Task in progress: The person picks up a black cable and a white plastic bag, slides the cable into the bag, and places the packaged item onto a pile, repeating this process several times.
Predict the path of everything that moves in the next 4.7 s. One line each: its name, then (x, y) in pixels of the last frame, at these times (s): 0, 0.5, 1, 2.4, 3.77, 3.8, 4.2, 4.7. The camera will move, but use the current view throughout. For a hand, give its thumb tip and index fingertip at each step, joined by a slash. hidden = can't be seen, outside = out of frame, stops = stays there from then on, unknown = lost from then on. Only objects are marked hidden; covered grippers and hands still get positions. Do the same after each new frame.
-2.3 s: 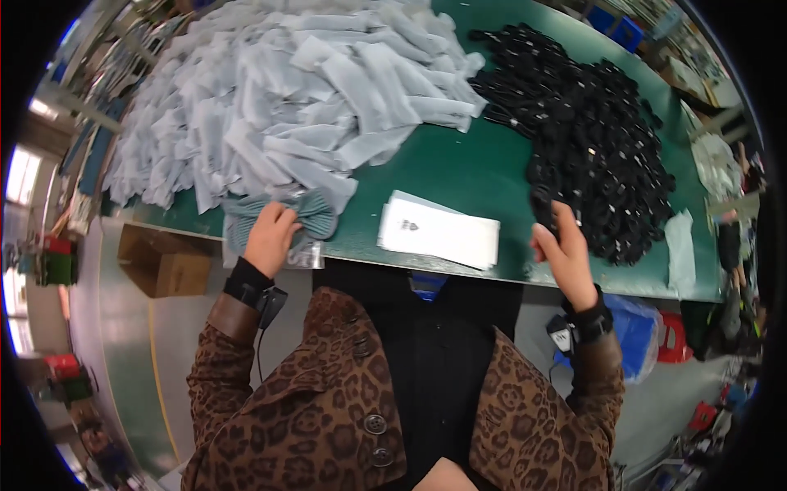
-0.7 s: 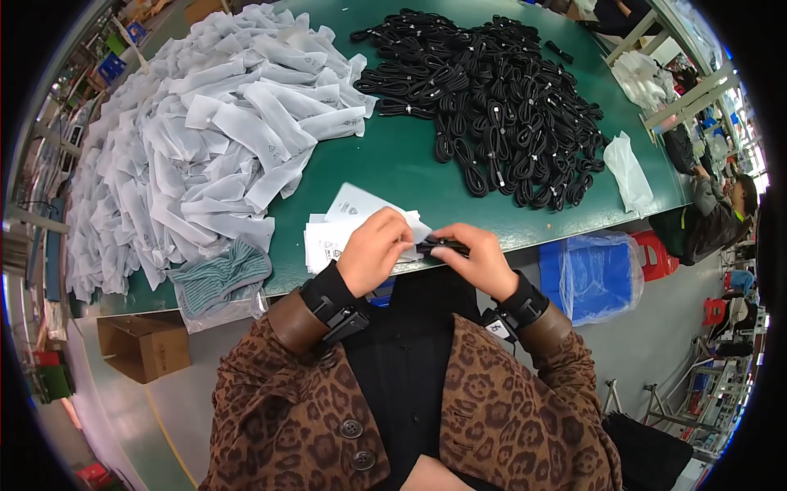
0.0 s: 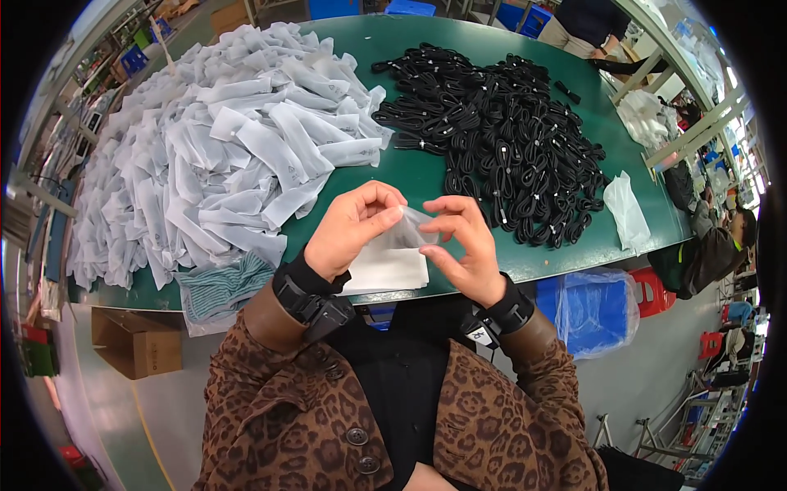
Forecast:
white plastic bag: (396, 231) (317, 179) stops
coiled black cable: hidden (470, 195) (448, 252) (443, 246) hidden hidden hidden hidden
white plastic bag: (384, 270) (384, 270) (363, 264) (405, 261) (353, 169) stops
coiled black cable: hidden hidden hidden hidden (452, 247) (447, 251) (429, 269) (437, 268)
left hand: (394, 209)/(394, 210) (391, 243)/(390, 227) (407, 264)/(403, 261) (413, 245)/(409, 242) (408, 265)/(404, 259) (407, 263)/(402, 258) (402, 256)/(400, 255) (409, 262)/(407, 258)
right hand: (427, 245)/(428, 220) (479, 209)/(481, 196) (457, 263)/(455, 237) (432, 261)/(436, 237) (460, 257)/(463, 224) (456, 262)/(458, 230) (450, 279)/(433, 258) (438, 277)/(434, 262)

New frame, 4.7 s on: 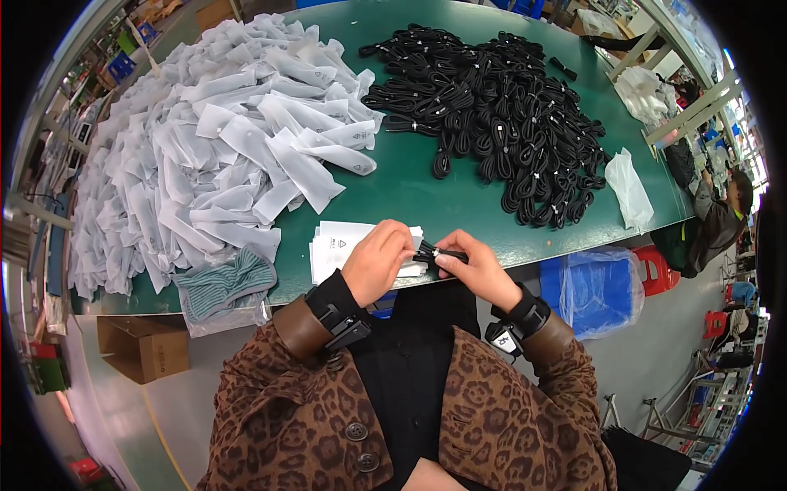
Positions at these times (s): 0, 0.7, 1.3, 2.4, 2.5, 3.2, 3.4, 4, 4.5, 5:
coiled black cable: (437, 254) (383, 219) hidden hidden hidden hidden hidden hidden hidden hidden
white plastic bag: (357, 250) (385, 217) (335, 162) stops
coiled black cable: (443, 158) (443, 158) (452, 165) (436, 257) (442, 261) (437, 231) (403, 232) hidden hidden hidden
white plastic bag: hidden (392, 254) (392, 254) (357, 239) (369, 227) (398, 243) (397, 239) (295, 146) stops
coiled black cable: hidden hidden hidden hidden hidden hidden hidden hidden (528, 182) (431, 245)
left hand: (407, 249)/(405, 245) (380, 186)/(386, 192) (408, 254)/(403, 245) (398, 246)/(397, 242) (403, 251)/(403, 249) (401, 231)/(396, 226) (389, 210)/(387, 210) (412, 260)/(411, 248) (406, 250)/(401, 248) (400, 242)/(396, 238)
right hand: (438, 263)/(433, 248) (439, 227)/(432, 200) (453, 196)/(463, 185) (458, 266)/(458, 257) (453, 268)/(455, 254) (442, 247)/(439, 227) (437, 238)/(442, 212) (516, 200)/(513, 185) (532, 185)/(527, 164) (456, 257)/(444, 236)

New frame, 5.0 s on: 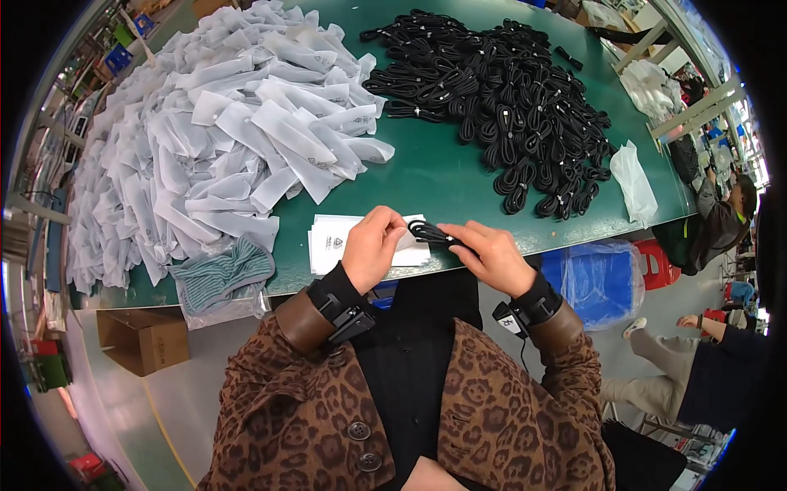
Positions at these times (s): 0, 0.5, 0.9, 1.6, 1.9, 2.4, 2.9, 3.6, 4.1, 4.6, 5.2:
coiled black cable: (433, 233) (449, 250) (434, 228) hidden hidden hidden hidden hidden hidden hidden hidden
white plastic bag: (357, 243) (365, 242) (412, 245) (340, 102) stops
coiled black cable: (516, 198) (516, 198) (516, 198) (517, 202) (485, 217) (432, 250) (435, 220) (346, 135) hidden hidden hidden
white plastic bag: hidden hidden hidden (357, 243) (357, 242) (362, 229) (404, 234) (338, 125) (311, 118) stops
coiled black cable: (509, 178) (509, 178) (509, 178) (509, 178) (509, 178) (509, 178) (509, 178) (494, 189) (463, 213) (442, 248) (451, 257)
white plastic bag: hidden hidden hidden hidden hidden hidden hidden (363, 244) (363, 244) (359, 243) (382, 209)
left hand: (401, 230)/(397, 226) (414, 244)/(414, 240) (414, 222)/(411, 220) (406, 244)/(406, 233) (407, 240)/(400, 238) (407, 240)/(403, 236) (414, 220)/(409, 216) (279, 87)/(286, 85) (414, 252)/(409, 242) (403, 238)/(401, 235) (416, 252)/(418, 247)
right hand: (459, 246)/(446, 224) (450, 250)/(438, 241) (446, 245)/(440, 216) (508, 214)/(521, 203) (487, 235)/(492, 215) (453, 257)/(445, 239) (448, 235)/(442, 212) (507, 207)/(505, 182) (468, 228)/(471, 196) (457, 262)/(448, 233) (452, 244)/(440, 248)

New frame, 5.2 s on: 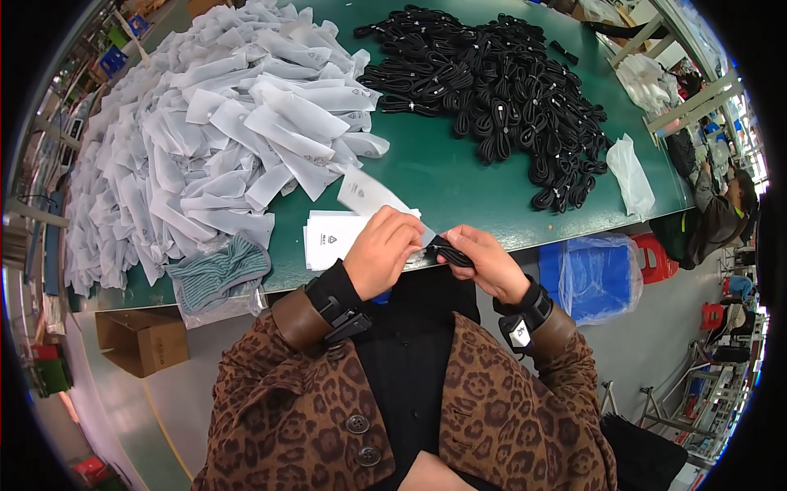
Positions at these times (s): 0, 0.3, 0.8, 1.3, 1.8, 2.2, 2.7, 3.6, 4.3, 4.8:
coiled black cable: (448, 252) (445, 229) (311, 95) hidden hidden hidden hidden hidden hidden hidden
white plastic bag: (378, 204) (405, 237) (304, 87) (329, 89) stops
coiled black cable: hidden hidden (490, 142) (492, 167) (440, 237) (445, 232) (446, 230) (437, 234) (429, 237) (428, 239)
left hand: (413, 247)/(414, 242) (409, 226)/(407, 221) (279, 88)/(288, 77) (409, 243)/(403, 233) (398, 231)/(395, 226) (399, 236)/(396, 234) (400, 238)/(395, 232) (391, 235)/(388, 232) stops
right hand: (448, 238)/(437, 242) (442, 245)/(437, 228) (491, 149)/(498, 138) (491, 186)/(500, 176) (457, 251)/(452, 231) (458, 247)/(453, 227) (461, 244)/(456, 225) (453, 249)/(448, 229) (451, 247)/(444, 229) (448, 250)/(440, 231)

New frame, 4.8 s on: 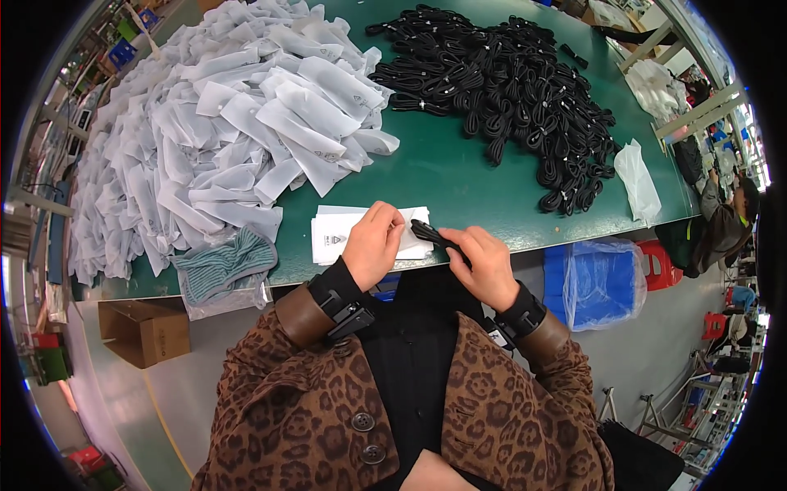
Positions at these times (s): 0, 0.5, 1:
coiled black cable: (437, 237) (447, 230) (336, 91)
white plastic bag: (363, 234) (413, 232) (331, 84)
left hand: (399, 228)/(398, 226) (414, 221)/(414, 218) (284, 65)/(297, 68)
right hand: (456, 248)/(448, 229) (444, 233)/(437, 212) (452, 131)/(448, 108)

